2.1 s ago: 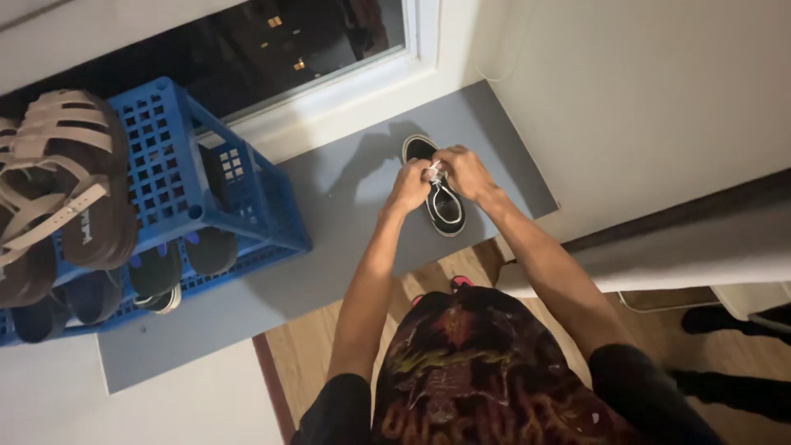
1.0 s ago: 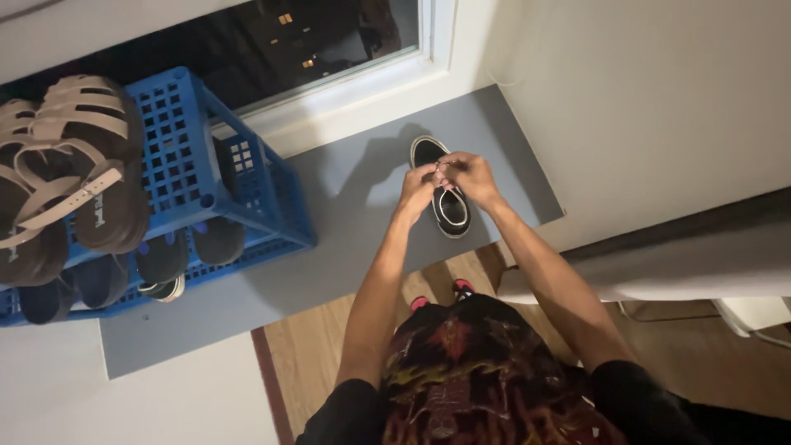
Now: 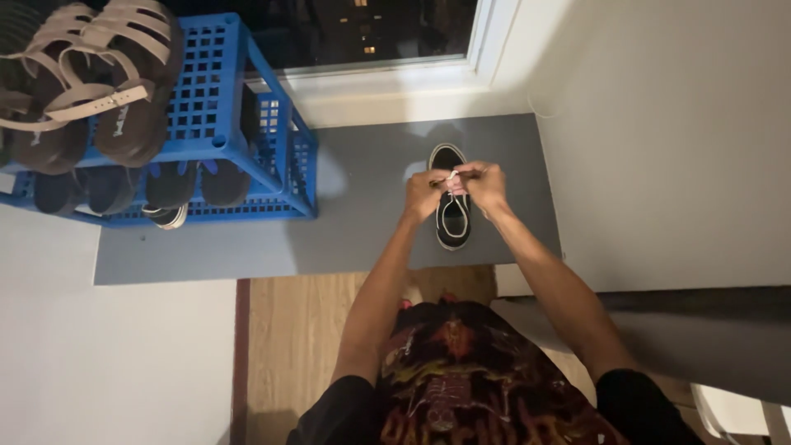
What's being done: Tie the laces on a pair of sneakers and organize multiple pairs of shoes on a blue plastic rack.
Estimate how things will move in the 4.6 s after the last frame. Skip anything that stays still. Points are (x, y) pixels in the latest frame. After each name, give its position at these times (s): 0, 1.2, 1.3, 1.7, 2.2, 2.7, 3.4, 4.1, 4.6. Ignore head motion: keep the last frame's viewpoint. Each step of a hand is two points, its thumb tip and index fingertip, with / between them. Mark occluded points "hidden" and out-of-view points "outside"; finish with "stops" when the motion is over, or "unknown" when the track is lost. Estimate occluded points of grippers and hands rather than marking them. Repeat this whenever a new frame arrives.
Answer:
black sneaker with white laces: (450, 197) (450, 199) (451, 200) (451, 195) (449, 189) (448, 189) (447, 178) (453, 182) (453, 183)
left hand: (451, 181)/(451, 173) (446, 187)/(445, 182) (447, 188)/(446, 183) (446, 189)/(444, 182) (447, 186)/(446, 182) (441, 183)/(442, 179) (440, 180)/(442, 175) (433, 182)/(433, 178) (427, 184)/(431, 180)
right hand: (457, 176)/(455, 168) (460, 179)/(455, 176) (460, 180)/(455, 177) (465, 180)/(458, 177) (467, 183)/(457, 177) (462, 179)/(454, 171) (476, 178)/(463, 168) (480, 170)/(472, 167) (482, 171)/(475, 167)

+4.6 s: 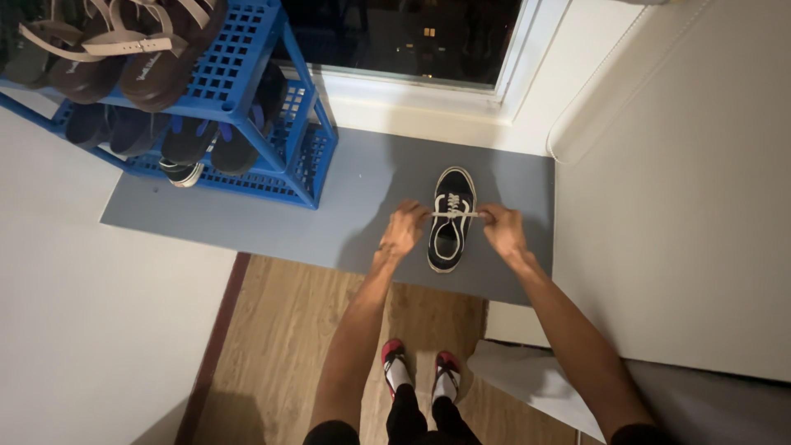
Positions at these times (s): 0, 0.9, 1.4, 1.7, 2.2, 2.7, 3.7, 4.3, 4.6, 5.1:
black sneaker with white laces: (451, 219) (452, 217) (452, 214) (454, 212) (454, 209) (452, 206) stops
left hand: (425, 213)/(430, 211) (415, 218)/(420, 215) (415, 218)/(418, 215) (412, 218)/(419, 212) (421, 209)/(421, 205) (435, 201)/(425, 202) (446, 193)/(451, 193) (450, 195)/(450, 190) (452, 195)/(451, 189) (449, 187)/(452, 180)
right hand: (483, 213)/(477, 208) (494, 219)/(484, 210) (494, 217)/(485, 212) (499, 220)/(488, 211) (489, 223)/(485, 209) (482, 206)/(479, 216) (475, 192)/(465, 196) (466, 193)/(458, 190) (464, 192)/(466, 183) (466, 191)/(463, 183)

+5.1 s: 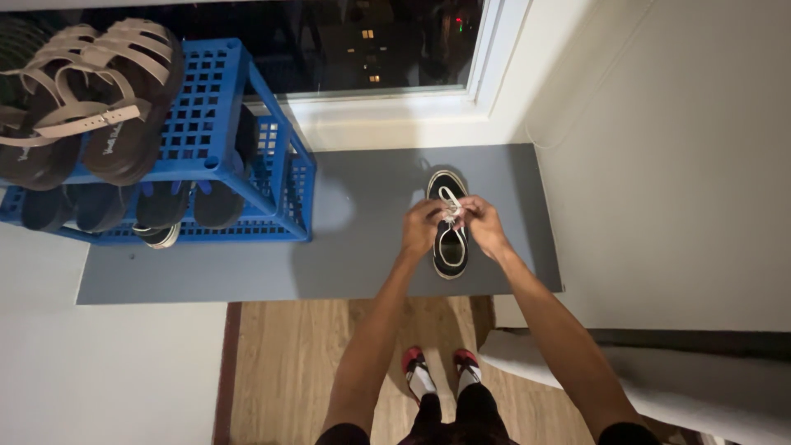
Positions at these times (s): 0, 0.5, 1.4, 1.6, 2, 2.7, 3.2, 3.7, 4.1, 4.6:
left hand: (444, 212)/(445, 204) (449, 211)/(449, 203) (448, 213)/(449, 206) (447, 214)/(449, 207) (448, 218)/(447, 207) (445, 218)/(441, 213) (439, 217)/(441, 209) (431, 227)/(440, 212) (428, 233)/(438, 213) (434, 210)/(436, 217)
right hand: (459, 211)/(454, 203) (456, 213)/(450, 206) (452, 217)/(443, 209) (450, 216)/(444, 211) (446, 217)/(446, 206) (447, 217)/(443, 216) (446, 224)/(447, 210) (445, 222)/(444, 216) (446, 220)/(442, 214) (454, 220)/(441, 210)

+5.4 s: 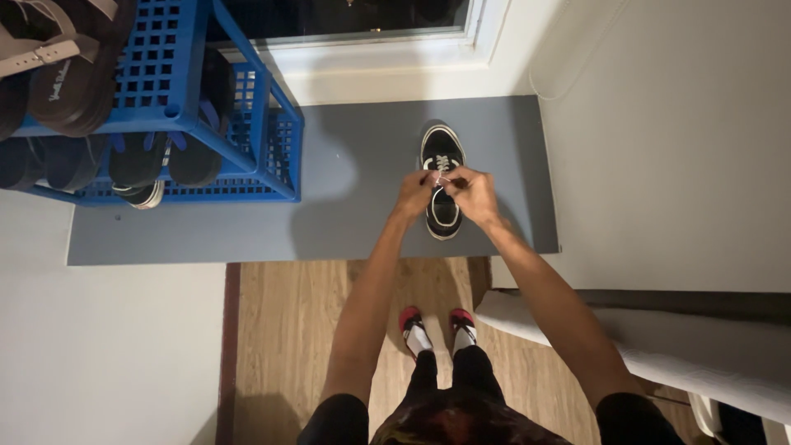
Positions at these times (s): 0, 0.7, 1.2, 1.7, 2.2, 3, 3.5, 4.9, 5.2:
left hand: (435, 173)/(440, 177) (434, 177)/(435, 180) (436, 178)/(438, 181) (439, 179)/(448, 182) (447, 179)/(446, 179) (442, 175)/(439, 173) (436, 176)/(434, 175) (445, 195)/(442, 194) (444, 197)/(442, 194)
right hand: (444, 182)/(442, 176) (442, 186)/(443, 184) (445, 185)/(446, 183) (446, 182)/(448, 176) (454, 182)/(454, 177) (472, 178)/(472, 174) (476, 179)/(477, 179) (457, 196)/(458, 188) (454, 192)/(457, 188)

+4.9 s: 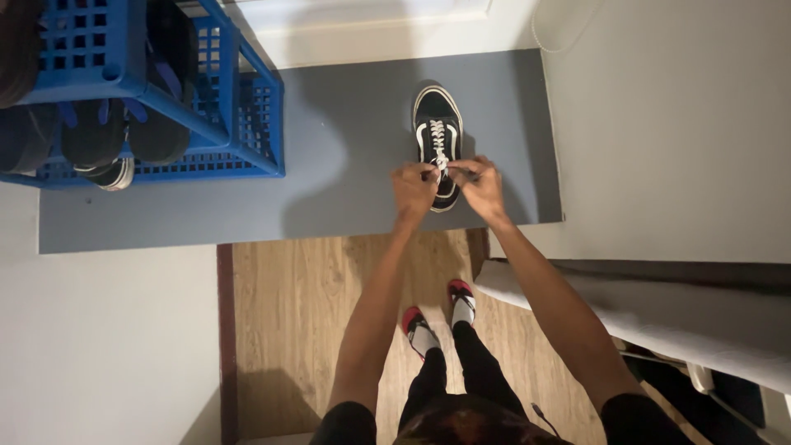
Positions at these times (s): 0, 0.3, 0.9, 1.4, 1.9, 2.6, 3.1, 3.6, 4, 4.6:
black sneaker with white laces: (439, 147) (438, 148) (436, 150) (436, 152) (433, 151) (430, 152) (428, 148) (425, 147) (422, 143) (402, 153)
left hand: (437, 170)/(433, 169) (436, 173)/(433, 169) (431, 173)/(427, 171) (430, 172)/(427, 175) (425, 168)/(414, 167) (426, 170)/(410, 144) (434, 205)/(412, 146) (430, 214)/(413, 146) (426, 213)/(407, 146) (417, 231)/(382, 157)
right hand: (450, 171)/(450, 161) (446, 167)/(450, 162) (440, 167)/(446, 162) (439, 166)/(449, 163) (435, 171)/(441, 149) (438, 198)/(436, 153) (438, 215)/(435, 146) (426, 214)/(427, 151) (426, 214)/(426, 146) (421, 235)/(409, 159)

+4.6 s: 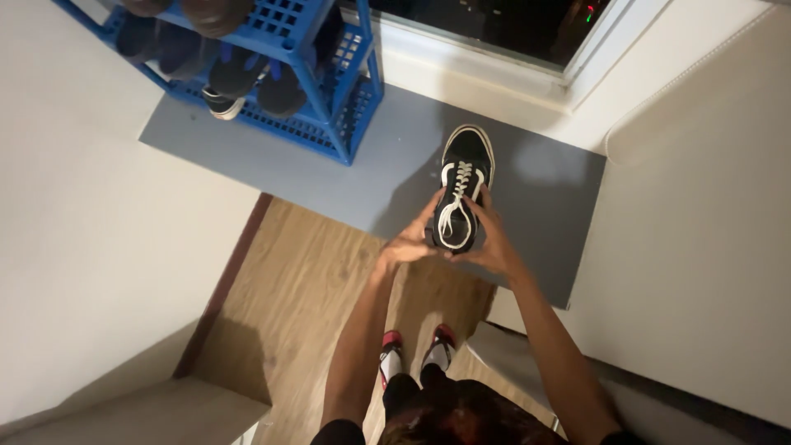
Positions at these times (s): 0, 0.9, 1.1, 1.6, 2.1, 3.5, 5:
black sneaker with white laces: (462, 189) (416, 208) (397, 214) (355, 232) (321, 239) (279, 242) (248, 225)
left hand: (448, 258)/(445, 186) (405, 286)/(396, 208) (384, 295)/(377, 215) (341, 314)/(335, 234) (310, 315)/(300, 241) (284, 324)/(263, 247) (229, 300)/(231, 226)
right hand: (451, 262)/(466, 196) (406, 288)/(418, 217) (391, 294)/(404, 224) (348, 312)/(361, 240) (316, 320)/(332, 248) (289, 324)/(292, 248) (240, 302)/(257, 234)

